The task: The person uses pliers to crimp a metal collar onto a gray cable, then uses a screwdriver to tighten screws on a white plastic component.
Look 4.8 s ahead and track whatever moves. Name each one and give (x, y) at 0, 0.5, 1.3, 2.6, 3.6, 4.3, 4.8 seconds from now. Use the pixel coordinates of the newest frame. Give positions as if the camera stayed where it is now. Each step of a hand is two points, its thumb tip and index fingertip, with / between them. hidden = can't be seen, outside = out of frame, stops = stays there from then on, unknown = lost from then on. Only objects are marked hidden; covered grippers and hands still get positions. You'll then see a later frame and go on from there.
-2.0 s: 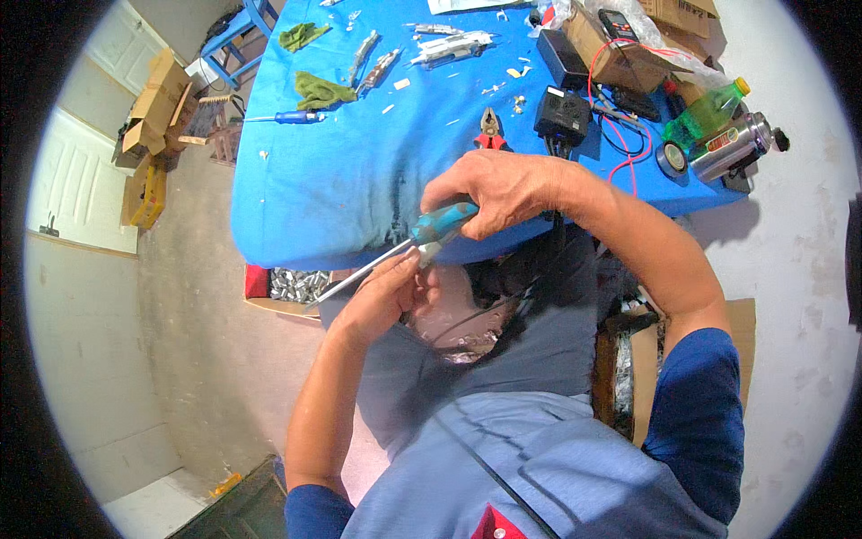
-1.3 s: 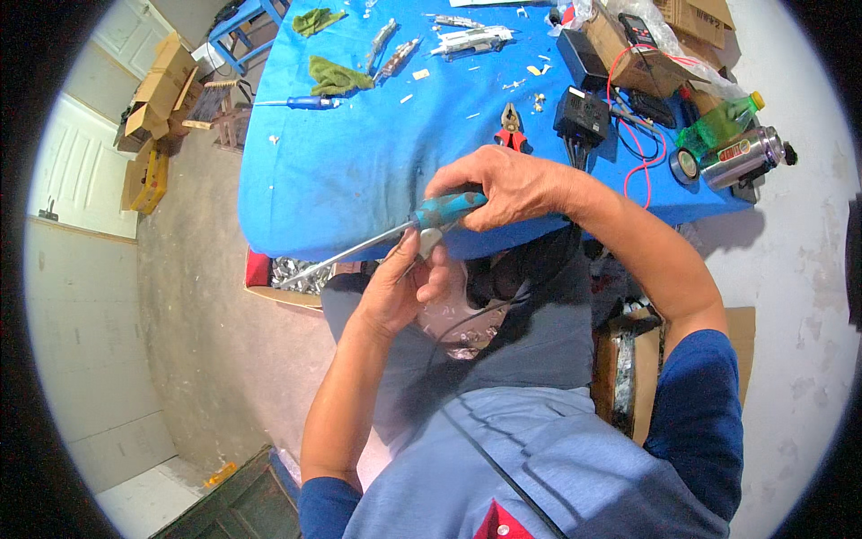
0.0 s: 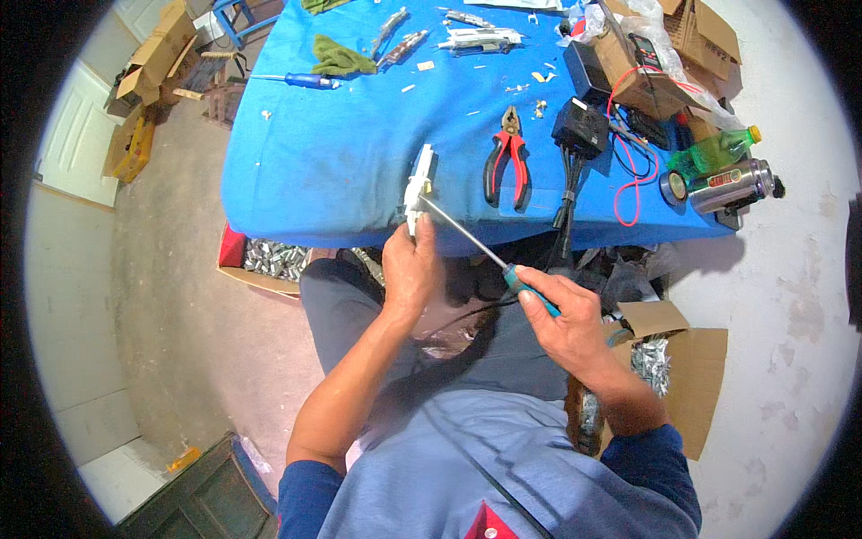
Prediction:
teal-handled screwdriver: (493, 257) (486, 267) (484, 206) (502, 227) (515, 166) stops
white plastic component: (422, 175) (409, 176) (406, 130) (437, 141) (443, 98) stops
small silvery metal sleeve: (411, 222) (411, 219) (412, 243) (424, 249) (473, 267) hidden hidden
left hand: (427, 216)/(424, 237) (426, 209)/(420, 239) (429, 239)/(424, 261) (452, 254)/(445, 265) (488, 281)/(485, 283) (554, 363)/(536, 363) (469, 291)/(465, 308)
right hand: (525, 298)/(523, 267) (510, 299)/(509, 276) (521, 232)/(510, 215) (519, 271)/(534, 235) (499, 247)/(514, 224) (698, 354)/(702, 351) (535, 222)/(555, 186)

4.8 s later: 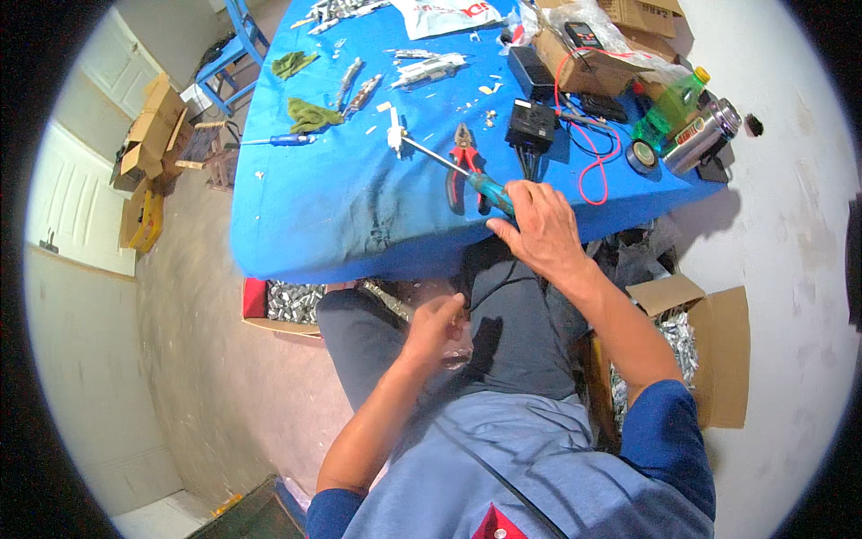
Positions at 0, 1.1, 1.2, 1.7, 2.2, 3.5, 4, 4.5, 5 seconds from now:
teal-handled screwdriver: (467, 174) (488, 294) (488, 294) (487, 297) (477, 291) (478, 247) (473, 256) (471, 255) (473, 246)
white plastic component: (395, 132) (411, 237) (410, 236) (409, 231) (397, 234) (392, 228) stops
left hand: (459, 298)/(459, 315) (395, 238)/(421, 243) (393, 238)/(421, 249) (393, 232)/(419, 260) (379, 234)/(400, 264) (374, 229)/(391, 264) (374, 228)/(383, 263) stops
right hand: (501, 221)/(510, 184) (519, 332)/(519, 299) (516, 332)/(516, 300) (521, 325)/(509, 309) (509, 331)/(508, 299) (519, 264)/(506, 245) (506, 275)/(495, 255) (505, 282)/(494, 258) (520, 270)/(506, 245)

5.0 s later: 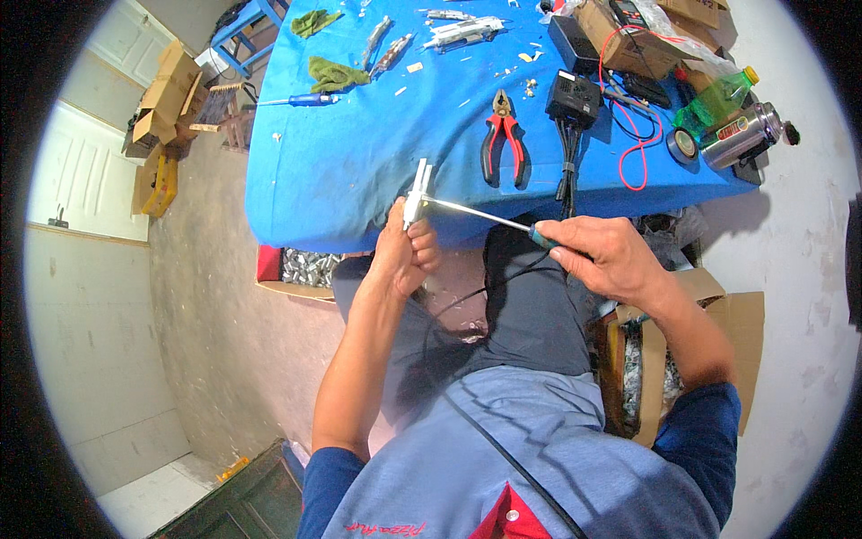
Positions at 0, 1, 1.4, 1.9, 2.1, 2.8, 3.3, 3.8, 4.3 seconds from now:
teal-handled screwdriver: (512, 224) (516, 236) (502, 234) (494, 227) (486, 228) (502, 240) (519, 239) (526, 237) (514, 237)
white plastic component: (418, 194) (419, 194) (413, 192) (409, 189) (411, 185) (417, 183) (443, 143) (426, 167) (433, 171)
left hand: (397, 196)/(404, 237) (398, 197)/(409, 236) (397, 195)/(406, 234) (400, 192)/(407, 230) (400, 191)/(409, 228) (405, 196)/(412, 222) (399, 185)/(416, 221) (405, 167)/(402, 190) (413, 154)/(396, 162)
right hand: (558, 253)/(545, 225) (560, 264)/(547, 239) (544, 273)/(530, 243) (530, 256)/(521, 232) (522, 259)/(518, 238) (528, 252)/(514, 243) (552, 265)/(539, 249) (558, 286)/(552, 251) (540, 281)/(536, 251)

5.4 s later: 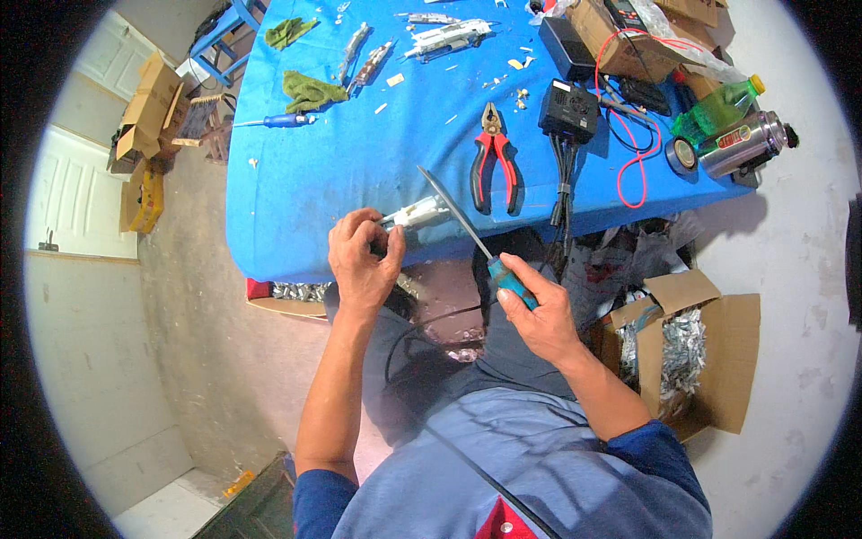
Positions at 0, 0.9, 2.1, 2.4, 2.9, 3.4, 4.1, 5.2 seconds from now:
teal-handled screwdriver: (483, 249) (492, 278) (506, 269) (504, 264) (517, 267) (523, 267) (523, 261) (517, 244)
left hand: (395, 231)/(380, 244) (412, 240)/(395, 255) (414, 238)/(400, 257) (415, 237)/(399, 257) (406, 233)/(395, 248) (406, 233)/(394, 248) (412, 230)/(395, 249) (413, 227)/(396, 246)
right hand: (504, 297)/(506, 261) (525, 318)/(522, 286) (536, 306)/(533, 278) (541, 298)/(535, 271) (555, 301)/(549, 274) (563, 303)/(559, 272) (561, 300)/(556, 268) (560, 281)/(548, 246)

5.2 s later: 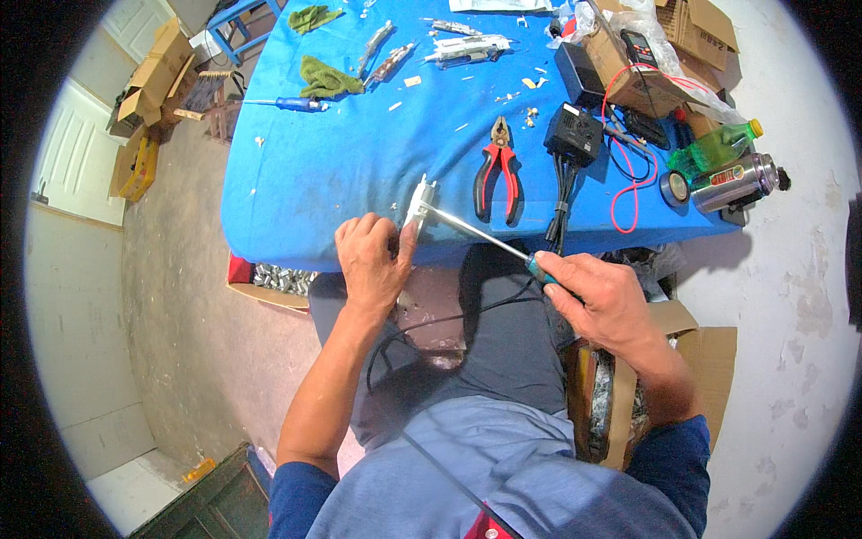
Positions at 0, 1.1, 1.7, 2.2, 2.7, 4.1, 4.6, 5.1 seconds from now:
teal-handled screwdriver: (515, 252) (514, 211) (482, 189) (501, 204) (502, 244) (448, 262) (494, 260) (513, 230)
white plastic component: (420, 205) (412, 202) (409, 197) (415, 194) (409, 199) (399, 186) (406, 202) (401, 202)
left hand: (412, 226)/(392, 243) (411, 223)/(398, 239) (414, 222)/(402, 237) (417, 217)/(405, 231) (398, 211)/(379, 221) (401, 203)/(387, 222) (402, 221)/(387, 241) (388, 218)/(375, 245)
right hand: (552, 292)/(544, 257) (562, 238)/(543, 211) (533, 202)/(515, 187) (542, 218)/(528, 213) (541, 279)/(521, 248) (458, 301)/(461, 273) (521, 305)/(517, 269) (558, 260)/(536, 230)

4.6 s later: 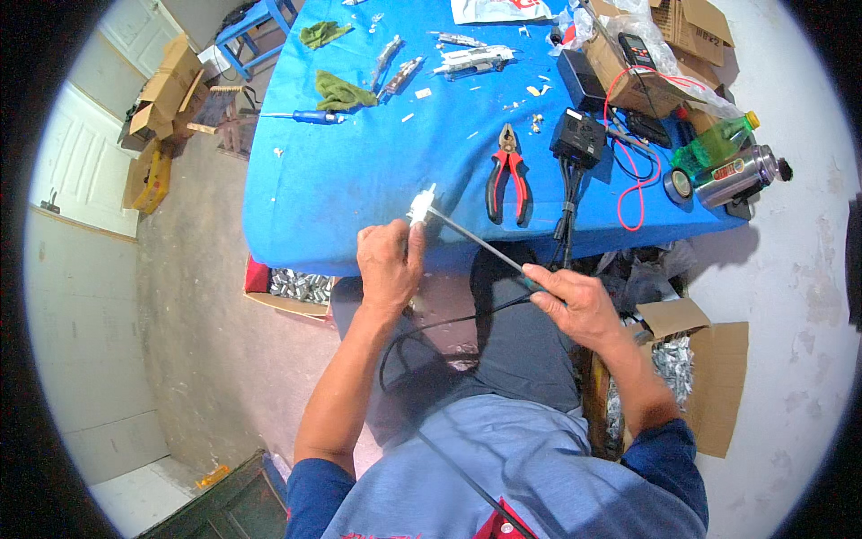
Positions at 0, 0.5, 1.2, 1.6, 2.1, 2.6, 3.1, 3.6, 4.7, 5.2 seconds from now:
teal-handled screwdriver: (506, 260) (523, 231) (514, 200) (499, 181) (478, 154) (517, 234) (498, 220) (496, 216) (530, 237) (525, 235)
white plastic component: (422, 208) (417, 208) (415, 194) (406, 186) (395, 180) (427, 214) (438, 217) stops
left hand: (419, 226)/(405, 245) (406, 223)/(393, 249) (406, 194)/(398, 227) (397, 183)/(389, 217) (391, 188)/(384, 212) (425, 228)/(421, 251) (441, 231)/(434, 246) (450, 240)/(452, 262) (438, 240)/(444, 263) (438, 241)/(440, 274)
right hand: (534, 302)/(529, 269) (566, 257)/(545, 230) (554, 206)/(540, 200) (531, 186)/(517, 182) (507, 157)/(493, 149) (551, 252)/(535, 234) (541, 236)/(540, 218) (529, 230)/(517, 209) (576, 257)/(556, 236) (574, 252)/(549, 229)

